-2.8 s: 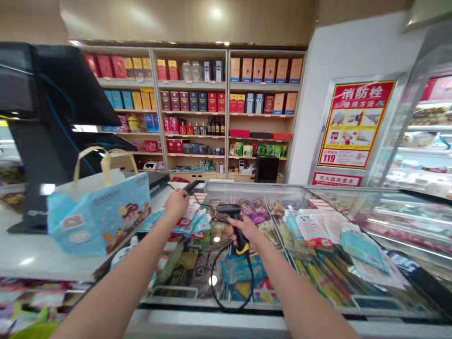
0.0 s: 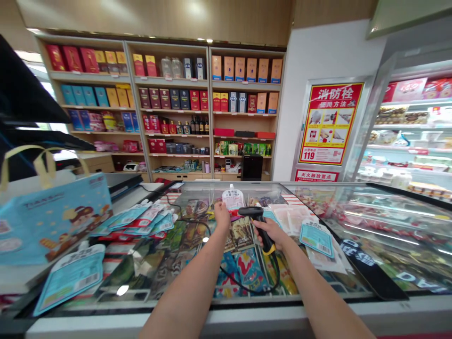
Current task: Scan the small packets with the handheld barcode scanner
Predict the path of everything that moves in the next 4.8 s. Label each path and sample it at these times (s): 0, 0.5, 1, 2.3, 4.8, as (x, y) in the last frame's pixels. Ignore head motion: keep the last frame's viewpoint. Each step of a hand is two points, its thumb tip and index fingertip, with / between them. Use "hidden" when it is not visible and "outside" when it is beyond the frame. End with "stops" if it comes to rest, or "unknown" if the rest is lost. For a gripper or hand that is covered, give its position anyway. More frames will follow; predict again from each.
black and yellow barcode scanner: (259, 224) (199, 220) (165, 225) (274, 213) (166, 220)
red and white spouted pouch: (233, 202) (167, 201) (130, 215) hidden hidden
light blue spouted pouch: (272, 218) (272, 218) (272, 218) (259, 217) (140, 205)
left hand: (221, 204)/(224, 205) (159, 200)/(162, 201) unknown
right hand: (250, 221)/(255, 226) (188, 217)/(196, 221) (151, 224)/(161, 227) (266, 210)/(270, 213) (153, 220)/(162, 221)

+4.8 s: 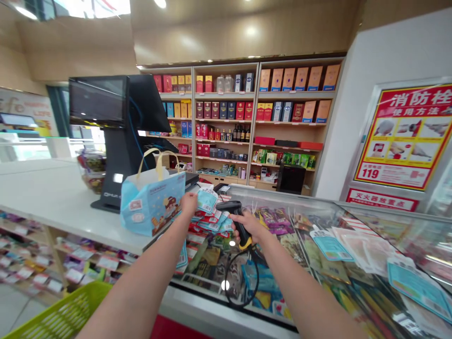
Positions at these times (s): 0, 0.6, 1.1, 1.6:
black and yellow barcode scanner: (237, 218) (251, 221) (321, 233) (356, 241)
left hand: (196, 197)/(197, 199) (211, 197)/(213, 198) (294, 226)/(292, 226) unknown
right hand: (228, 216)/(232, 218) (243, 217)/(246, 220) (312, 227)/(313, 232) (344, 234)/(347, 240)

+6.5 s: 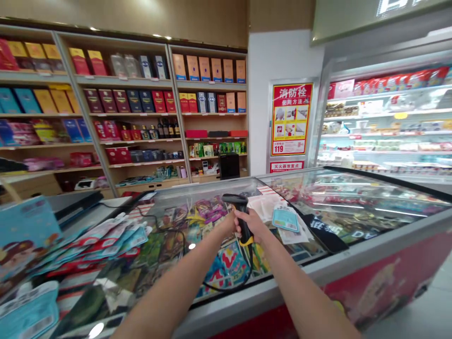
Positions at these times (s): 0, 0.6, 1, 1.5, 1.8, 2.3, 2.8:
black and yellow barcode scanner: (241, 214) (270, 216) (241, 210) (237, 219) stops
light blue spouted pouch: (285, 218) (284, 213) (221, 199) (216, 212) (222, 214) (212, 200) (209, 202)
right hand: (232, 211)/(235, 217) (262, 213)/(263, 216) (233, 207)/(236, 212) (229, 217)/(235, 221) (228, 218)/(234, 222) (229, 218)/(234, 222) (229, 222)/(236, 226)

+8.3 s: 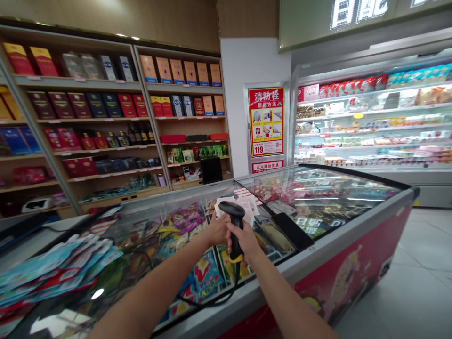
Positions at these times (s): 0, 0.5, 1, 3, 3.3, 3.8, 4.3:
black and yellow barcode scanner: (235, 224) (240, 218) (243, 207) (227, 218) (217, 219) (162, 246) (126, 269)
flat white translucent packet: hidden (224, 225) (213, 203) (207, 202) (194, 206) (130, 245) (84, 296)
right hand: (226, 223)/(230, 226) (232, 216)/(237, 218) (234, 206)/(239, 207) (219, 218)/(224, 222) (208, 218)/(214, 221) (149, 249)/(162, 251) (104, 281)/(121, 274)

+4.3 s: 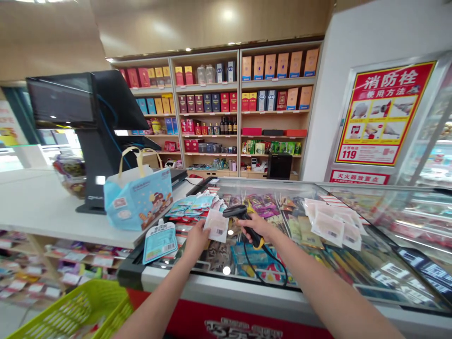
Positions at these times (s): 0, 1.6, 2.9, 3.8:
black and yellow barcode scanner: (245, 221) (332, 211) (323, 217) (294, 215)
flat white translucent packet: (217, 225) (214, 241) stops
flat white translucent packet: (328, 228) (314, 219) (293, 194) (259, 199)
left hand: (207, 231)/(209, 224) (307, 214)/(303, 214) (282, 197)/(282, 198) (249, 200)/(247, 200)
right hand: (236, 223)/(241, 223) (323, 206)/(325, 212) (314, 216)/(317, 218) (286, 212)/(290, 217)

